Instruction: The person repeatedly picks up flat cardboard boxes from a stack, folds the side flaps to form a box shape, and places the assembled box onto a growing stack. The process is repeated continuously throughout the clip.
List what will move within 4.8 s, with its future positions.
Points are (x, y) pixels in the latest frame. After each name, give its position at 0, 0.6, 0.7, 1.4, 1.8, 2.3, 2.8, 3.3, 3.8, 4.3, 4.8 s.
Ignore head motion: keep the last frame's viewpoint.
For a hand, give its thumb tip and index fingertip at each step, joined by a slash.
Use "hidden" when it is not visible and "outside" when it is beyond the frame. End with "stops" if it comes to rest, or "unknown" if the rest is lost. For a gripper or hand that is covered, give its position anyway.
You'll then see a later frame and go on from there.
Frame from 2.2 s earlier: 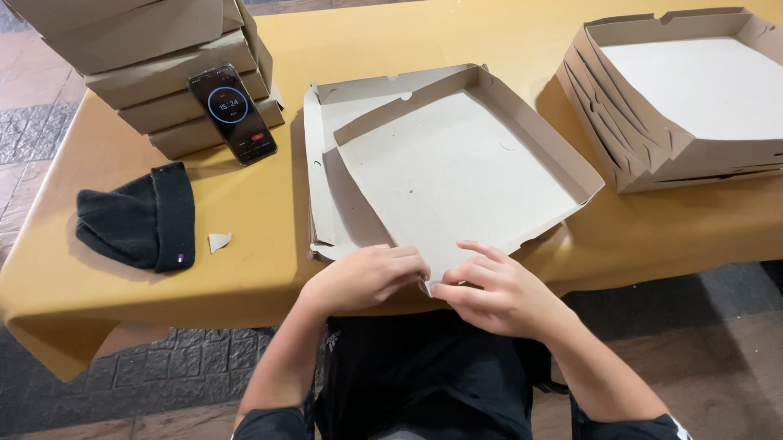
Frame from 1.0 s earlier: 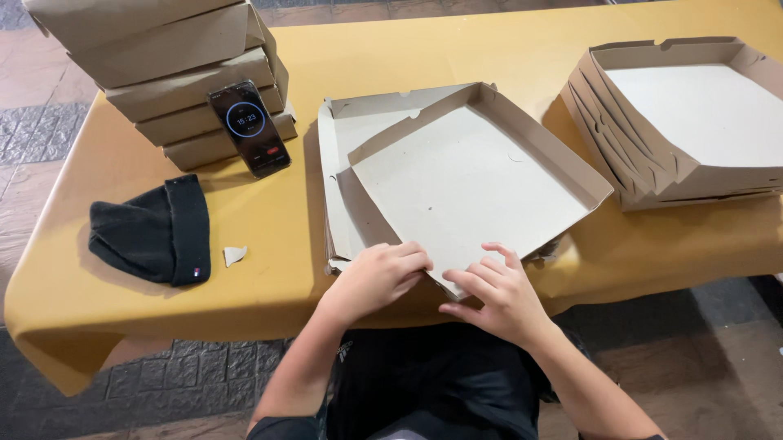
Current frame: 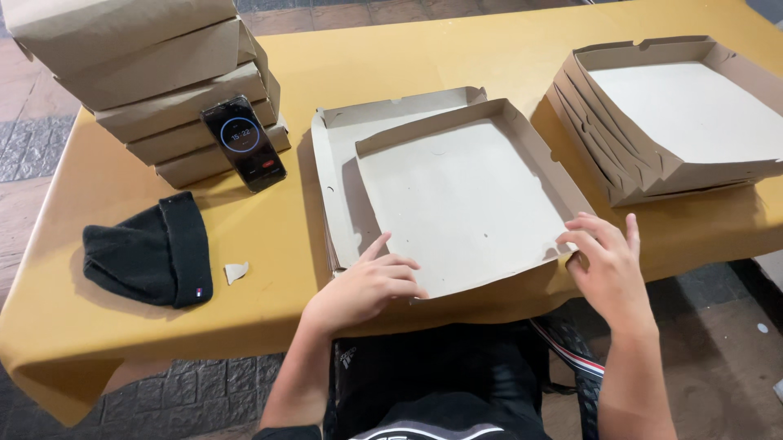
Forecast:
cardboard pizza box tray: (465, 202) (481, 197) (483, 197) (545, 190) (604, 144) (693, 78) (727, 87) (715, 98) (706, 103) (699, 106) (699, 106)
left hand: (382, 285)/(422, 298) (441, 314)/(434, 296) (452, 316)/(441, 297) (533, 299)/(534, 315) (609, 270)/(605, 284) (682, 162)/(682, 161) (708, 146)/(713, 143) (717, 156)/(679, 158) (717, 164)/(677, 164) (602, 210)/(601, 181) (459, 266)/(461, 251)
right hand: (580, 259)/(562, 247) (462, 301)/(457, 296) (477, 297)/(475, 288) (617, 292)/(640, 260) (617, 300)/(631, 265) (628, 299)/(647, 263) (623, 296)/(631, 265) (614, 298)/(629, 262) (609, 298)/(622, 262) (591, 293)/(599, 258) (557, 245)/(560, 221)

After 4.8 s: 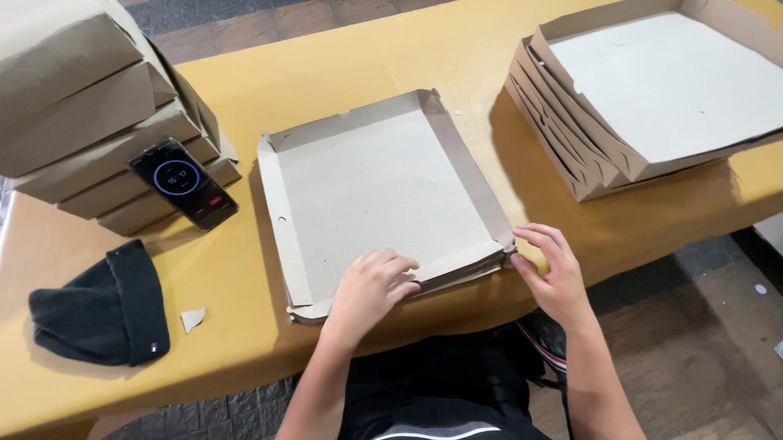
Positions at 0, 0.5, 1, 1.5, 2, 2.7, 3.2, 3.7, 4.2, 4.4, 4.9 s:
cardboard pizza box tray: (379, 202) (376, 191) (374, 187) (370, 188) (371, 192) (384, 203) (391, 208) (391, 207) stops
left hand: (415, 286)/(417, 270) (365, 282)/(377, 277) (348, 277)/(368, 262) (365, 268)/(377, 258) (368, 279)/(384, 269) (352, 313)/(351, 307) (396, 332)/(415, 320) (387, 313)/(391, 313) (397, 313)/(391, 313) (398, 314)/(395, 310) (394, 316)/(391, 306)
right hand: (513, 255)/(513, 229) (518, 224)/(497, 212) (526, 217)/(508, 213) (487, 217)/(497, 199) (485, 232)/(492, 214) (510, 220)/(509, 212) (489, 249)/(489, 224) (412, 331)/(399, 329) (425, 325)/(402, 329) (424, 319)/(398, 321) (411, 328)/(398, 308)

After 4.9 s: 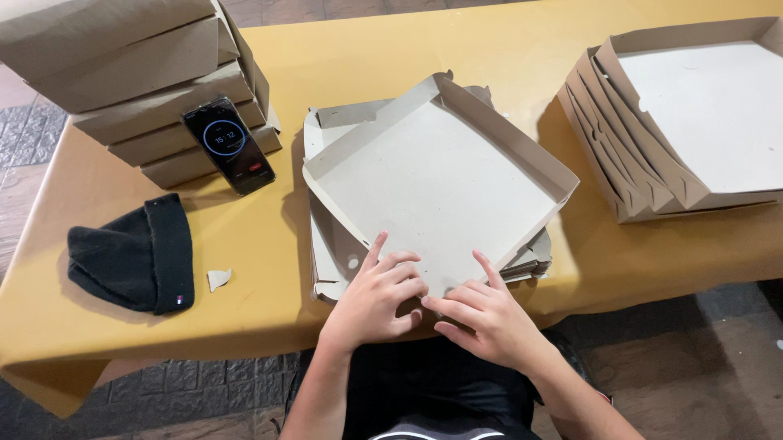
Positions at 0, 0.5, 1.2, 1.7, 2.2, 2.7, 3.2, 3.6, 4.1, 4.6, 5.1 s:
cardboard pizza box tray: (437, 196) (449, 209) (465, 207) (458, 204) (459, 202) (457, 202) (458, 215) (456, 221) (459, 214) (464, 210) (468, 205)
left hand: (419, 309)/(417, 299) (391, 285)/(382, 279) (415, 321)/(410, 320) (430, 320)/(450, 308) (441, 319)/(451, 305) (460, 325)/(438, 312) (420, 303)/(416, 294) (424, 302)/(410, 293) (375, 305)/(392, 304) (416, 320)/(441, 328) (441, 314)/(440, 309)
right hand: (437, 323)/(426, 302) (493, 320)/(487, 317) (559, 274)/(547, 270) (474, 308)/(459, 307) (452, 317)/(437, 316) (459, 318)/(449, 311) (475, 336)/(486, 305) (473, 331)/(472, 326) (557, 298)/(557, 301) (522, 282)/(513, 270) (456, 331)/(448, 333)

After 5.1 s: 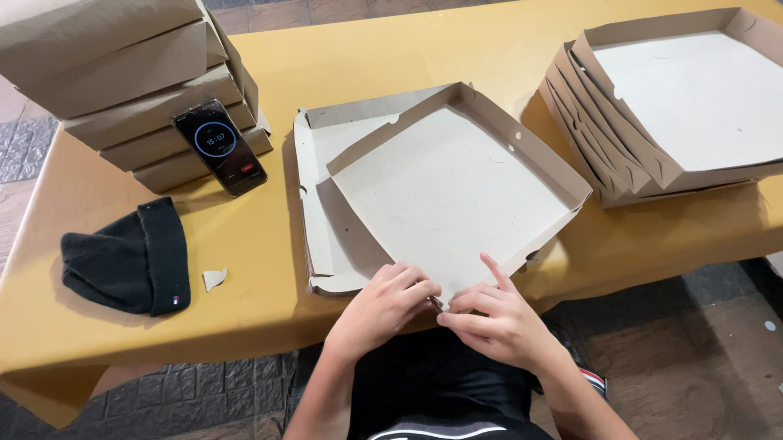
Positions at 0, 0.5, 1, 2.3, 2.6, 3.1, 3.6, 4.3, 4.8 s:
cardboard pizza box tray: (455, 196) (455, 192) (451, 186) (664, 75) (716, 61) (731, 68) (717, 83) (703, 94) (703, 94)
left hand: (434, 303)/(433, 299) (457, 324)/(448, 293) (438, 296)/(432, 298) (636, 191)/(635, 178) (667, 146)/(678, 142) (687, 146)/(688, 135) (699, 154)/(664, 155) (584, 203)/(589, 180) (458, 275)/(456, 252)
right hand: (450, 319)/(441, 320) (463, 303)/(437, 301) (471, 297)/(464, 288) (535, 232)/(540, 216) (551, 232)/(545, 217) (554, 227)/(549, 222) (542, 228)/(545, 219) (538, 231)/(540, 223) (538, 234)/(537, 227)

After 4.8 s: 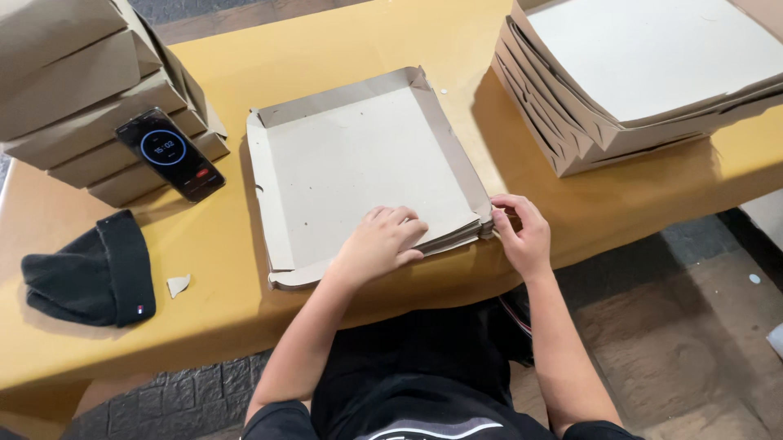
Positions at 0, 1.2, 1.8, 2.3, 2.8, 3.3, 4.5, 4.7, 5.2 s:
cardboard pizza box tray: (361, 175) (362, 174) (363, 193) (362, 196) (378, 202) (392, 201) (390, 161) stops
left hand: (421, 257)/(418, 235) (401, 233)/(395, 236) (413, 250)/(407, 252) (415, 257)/(409, 258) (366, 305)/(366, 291) (359, 317)/(363, 320) (469, 250)/(466, 246) (468, 251)/(466, 245) (469, 258)/(469, 249)
right hand: (494, 208)/(493, 202) (504, 210)/(493, 195) (497, 211)/(493, 205) (484, 218)/(486, 205) (499, 222)/(501, 216) (532, 201)/(531, 188) (475, 251)/(479, 188) (467, 257)/(476, 185) (465, 253)/(476, 185)

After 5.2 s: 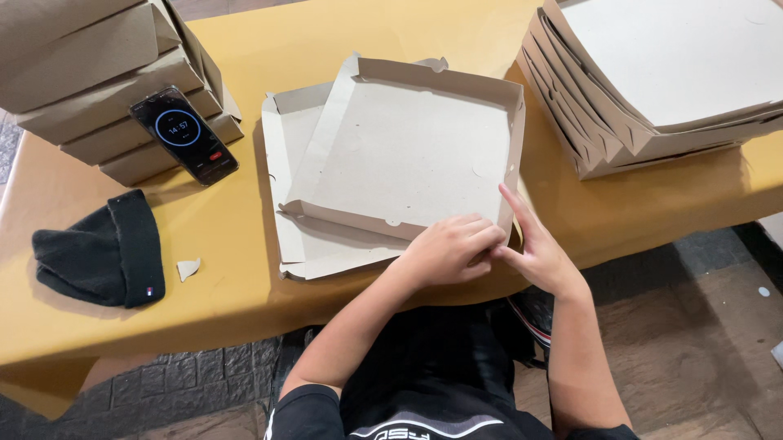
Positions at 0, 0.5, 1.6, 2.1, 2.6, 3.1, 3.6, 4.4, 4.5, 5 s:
cardboard pizza box tray: (414, 155) (413, 156) (422, 179) (419, 178) (404, 169) (405, 167) (405, 167) (417, 175) (425, 176) (439, 176)
left hand: (489, 259)/(491, 251) (486, 257)/(491, 250) (358, 305)/(377, 287) (410, 296)/(409, 295) (474, 276)/(479, 272) (465, 269)/(476, 260) (473, 283)/(472, 265) (428, 262)/(429, 247) (414, 262)/(413, 249) (369, 293)/(391, 277)
right hand: (485, 254)/(501, 185) (481, 247)/(494, 187) (562, 201)/(569, 190) (542, 206)/(554, 186) (491, 234)/(502, 196) (474, 267)/(484, 202) (466, 276)/(474, 209) (480, 280)/(503, 267) (493, 279)/(521, 264) (556, 235)/(560, 226)

